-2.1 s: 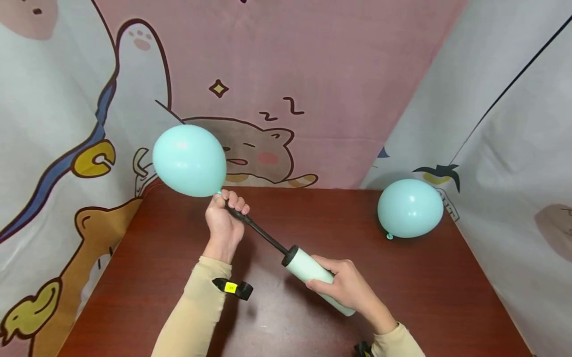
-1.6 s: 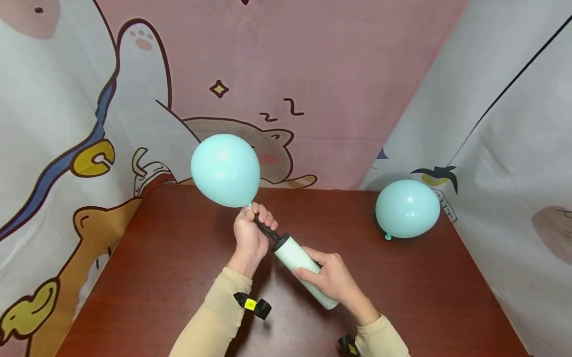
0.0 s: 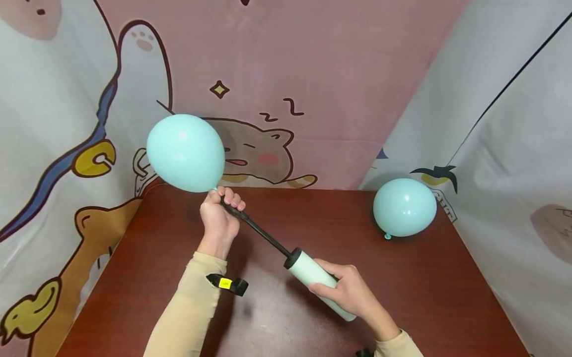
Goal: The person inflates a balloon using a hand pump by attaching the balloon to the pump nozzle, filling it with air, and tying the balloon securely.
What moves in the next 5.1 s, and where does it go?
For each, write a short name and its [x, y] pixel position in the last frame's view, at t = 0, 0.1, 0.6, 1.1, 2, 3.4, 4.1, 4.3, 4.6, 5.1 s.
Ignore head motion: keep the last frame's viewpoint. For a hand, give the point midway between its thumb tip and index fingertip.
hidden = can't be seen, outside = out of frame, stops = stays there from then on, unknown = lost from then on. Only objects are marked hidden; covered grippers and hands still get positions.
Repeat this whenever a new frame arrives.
light blue balloon: [186, 153] [174, 158] [229, 170] [185, 159] [216, 166] [174, 159] [224, 173] [216, 168] [165, 157] [208, 170]
left hand: [227, 195] [224, 194] [260, 211] [227, 199] [252, 210] [224, 199] [260, 216] [254, 214] [221, 199] [251, 213]
right hand: [316, 276] [317, 275] [301, 260] [317, 275] [307, 265] [312, 273] [302, 264] [306, 268] [314, 276] [303, 266]

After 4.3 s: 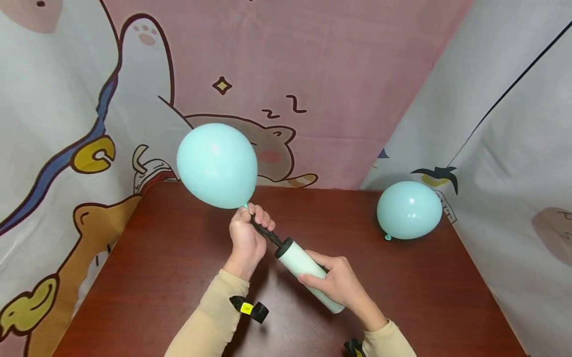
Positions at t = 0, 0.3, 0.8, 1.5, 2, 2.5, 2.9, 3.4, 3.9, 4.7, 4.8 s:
light blue balloon: [217, 166] [165, 154] [209, 168] [176, 154] [206, 165] [213, 163] [168, 155] [218, 170] [182, 157] [219, 167] [221, 164]
left hand: [255, 212] [222, 197] [252, 211] [224, 198] [251, 210] [251, 211] [221, 197] [258, 215] [233, 201] [261, 214] [256, 213]

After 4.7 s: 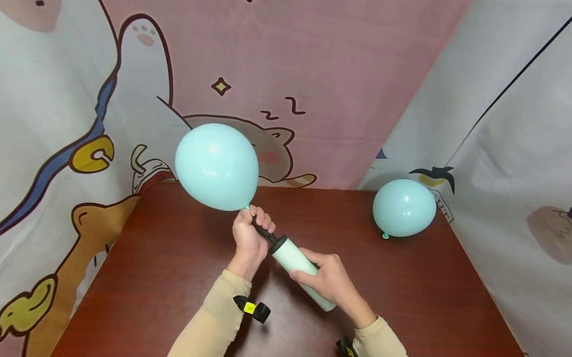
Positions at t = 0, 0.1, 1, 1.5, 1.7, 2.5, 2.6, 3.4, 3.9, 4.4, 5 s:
light blue balloon: [217, 167] [219, 163] [212, 165] [225, 166] [226, 166] [233, 169] [234, 169] [226, 163] [214, 165] [238, 168] [268, 179]
pale green hand pump: [290, 259] [289, 259] [290, 261] [296, 263] [298, 265] [304, 269] [305, 269] [308, 279] [313, 282] [327, 274] [346, 255]
left hand: [259, 213] [254, 212] [254, 210] [263, 211] [265, 212] [268, 213] [268, 213] [258, 207] [252, 207] [259, 215] [268, 228]
right hand: [299, 262] [299, 264] [300, 264] [296, 254] [294, 254] [295, 258] [296, 258] [298, 265] [305, 270] [320, 259] [341, 239]

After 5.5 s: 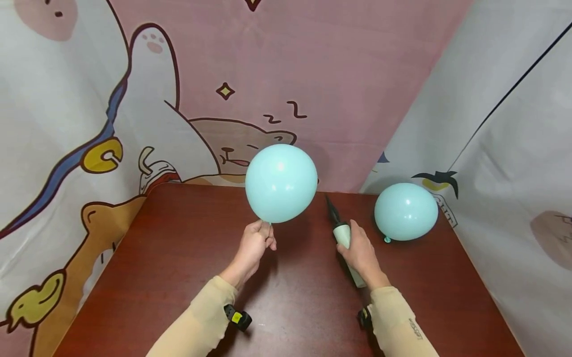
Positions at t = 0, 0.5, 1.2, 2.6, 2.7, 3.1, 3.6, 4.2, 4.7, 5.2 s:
light blue balloon: [282, 183] [290, 183] [315, 192] [329, 187] [327, 186] [304, 189] [307, 187] [306, 182] [315, 179] [311, 180]
pale green hand pump: [347, 243] [370, 237] stops
left hand: [275, 232] [283, 231] [304, 242] [300, 234] [296, 228] [292, 215] [302, 217] [302, 219] [313, 244] [310, 237]
right hand: [353, 233] [338, 220] [304, 225] [327, 212] [328, 213] [318, 213] [318, 216] [325, 205] stops

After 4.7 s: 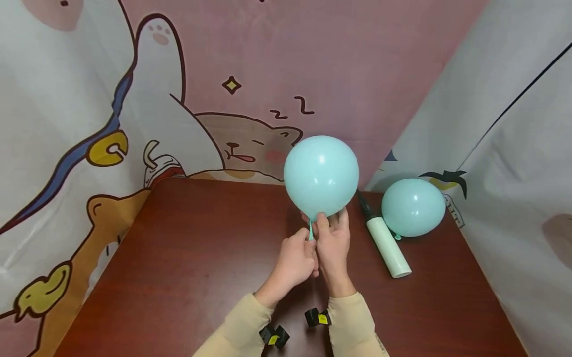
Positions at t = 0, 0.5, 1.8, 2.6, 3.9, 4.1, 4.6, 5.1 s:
light blue balloon: [322, 177] [317, 178] [315, 180] [317, 182] [318, 182] [316, 183] [311, 182] [315, 178]
left hand: [319, 243] [315, 235] [317, 231] [312, 235] [311, 229] [310, 231] [313, 228] [317, 224]

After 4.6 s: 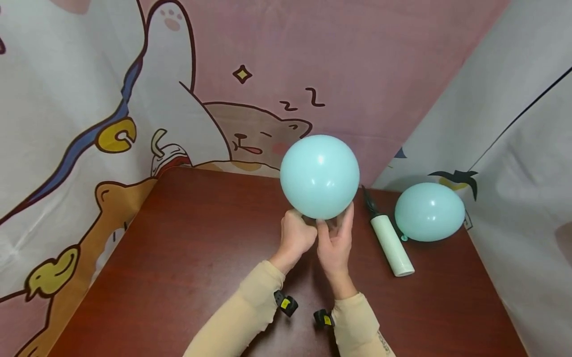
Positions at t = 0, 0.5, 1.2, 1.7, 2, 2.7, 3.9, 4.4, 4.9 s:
light blue balloon: [320, 177] [324, 173] [341, 175] [336, 175] [339, 174] [333, 175] [344, 174] [339, 175] [334, 180]
left hand: [319, 223] [324, 220] [325, 220] [327, 219] [329, 220] [328, 222] [333, 218] [334, 221] [331, 224]
right hand: [340, 206] [342, 201] [346, 206] [349, 204] [351, 204] [348, 205] [352, 204] [350, 205] [347, 206]

